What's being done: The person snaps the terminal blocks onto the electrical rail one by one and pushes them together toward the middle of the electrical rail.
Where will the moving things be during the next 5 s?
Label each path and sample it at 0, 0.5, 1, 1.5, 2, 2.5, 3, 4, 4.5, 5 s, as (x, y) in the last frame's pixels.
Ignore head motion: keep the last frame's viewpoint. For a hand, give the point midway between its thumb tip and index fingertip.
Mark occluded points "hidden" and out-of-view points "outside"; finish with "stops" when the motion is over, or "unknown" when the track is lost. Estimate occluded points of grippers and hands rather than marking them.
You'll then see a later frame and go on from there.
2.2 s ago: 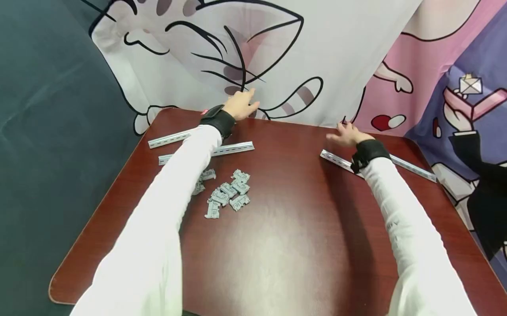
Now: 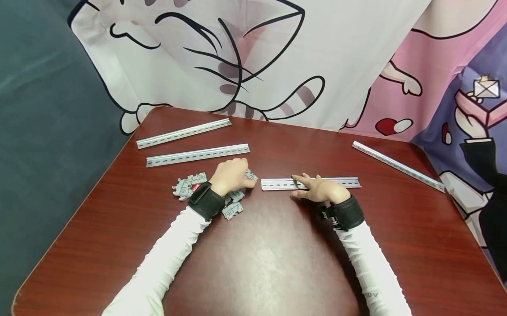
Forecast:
gray terminal block: (250, 176) (275, 182) (275, 189) (270, 189) stops
gray terminal block: (234, 192) (234, 192) (234, 192) (234, 192) (234, 192) (234, 192) (234, 192) (234, 192) (240, 192) (258, 184)
left hand: (244, 178) (270, 186) (260, 212) (262, 210) (263, 209) (264, 210) (264, 210) (231, 191) (232, 190) (251, 184)
right hand: (286, 185) (270, 183) (270, 189) (266, 188) (267, 191) (265, 191) (264, 190) (266, 189) (271, 186) (265, 180)

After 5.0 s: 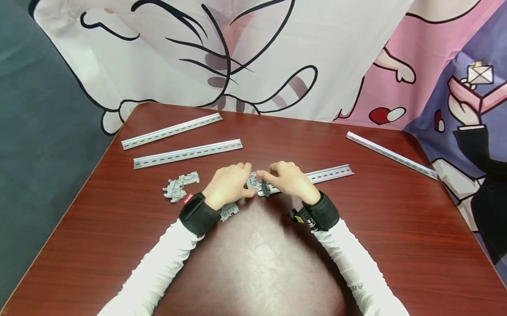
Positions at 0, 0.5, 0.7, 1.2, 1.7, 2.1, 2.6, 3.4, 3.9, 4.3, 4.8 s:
gray terminal block: (253, 182) (264, 175) (272, 174) (281, 184) (277, 185) stops
left hand: (246, 182) (255, 181) (253, 189) (252, 210) (254, 210) (255, 208) (256, 206) (238, 192) (229, 191) (228, 193) (233, 189)
right hand: (260, 178) (260, 177) (269, 176) (275, 181) (271, 183) (271, 184) (272, 184) (272, 184) (273, 184) (273, 184) (277, 173)

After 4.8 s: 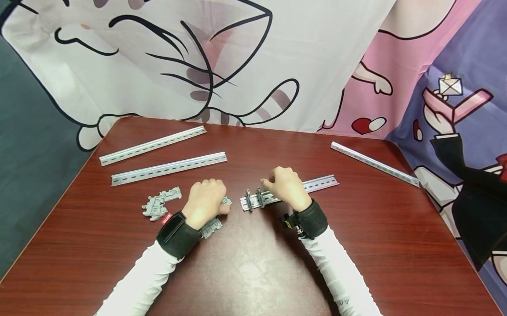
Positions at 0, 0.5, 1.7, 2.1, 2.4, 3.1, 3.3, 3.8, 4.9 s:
gray terminal block: (226, 203) (240, 183) (318, 176) (319, 179) (318, 180) stops
left hand: (216, 202) (232, 185) (231, 211) (234, 216) (236, 218) (240, 220) stops
right hand: (261, 185) (244, 178) (315, 175) (316, 178) (315, 178) (314, 180) stops

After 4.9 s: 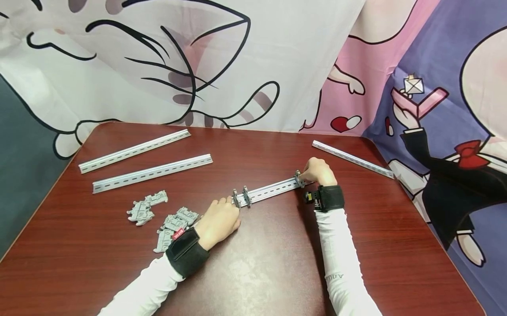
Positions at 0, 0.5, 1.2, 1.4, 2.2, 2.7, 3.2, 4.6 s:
gray terminal block: (299, 179) (300, 179) (298, 179) (297, 179) (288, 182) (284, 184) stops
right hand: (296, 179) (296, 179) (294, 182) (293, 182) (285, 184) (278, 186) (286, 178) (241, 201)

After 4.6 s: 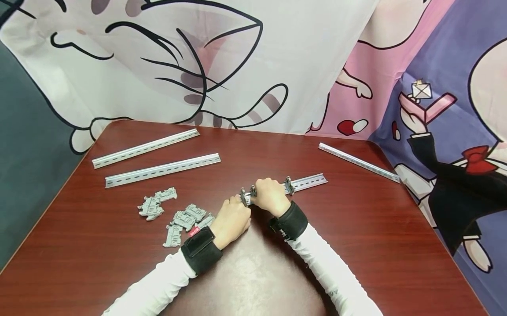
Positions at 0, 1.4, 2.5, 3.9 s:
gray terminal block: (253, 193) (270, 190) (284, 186) (287, 186)
right hand: (249, 199) (269, 191) (283, 186) (241, 201)

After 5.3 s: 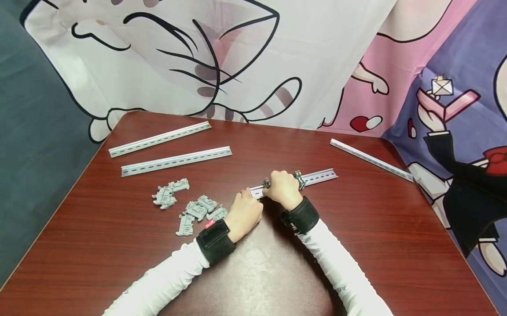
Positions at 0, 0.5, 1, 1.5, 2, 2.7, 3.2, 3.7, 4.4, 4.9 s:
slotted metal DIN rail: (292, 183) (291, 182) (290, 182) (290, 182) (290, 183) (290, 182) (289, 183) (291, 183) (294, 171) (291, 158)
gray terminal block: (266, 186) (272, 185) (278, 183) (284, 182) (290, 181) (293, 180) (295, 179) (295, 179) (298, 167) (294, 156)
gray terminal block: (298, 180) hidden hidden hidden hidden (296, 179) (297, 178) (298, 178) (301, 165) (298, 155)
gray terminal block: (301, 179) hidden hidden hidden hidden (299, 179) (300, 178) (301, 178) (304, 165) (301, 155)
left hand: (250, 209) (251, 207) (250, 208) (251, 208) (251, 208) (250, 206) (251, 208) (247, 208) (221, 208) (218, 206)
right hand: (262, 191) (268, 189) (274, 187) (281, 183) (287, 181) (291, 180) (292, 179) (294, 178) (295, 166) (291, 153)

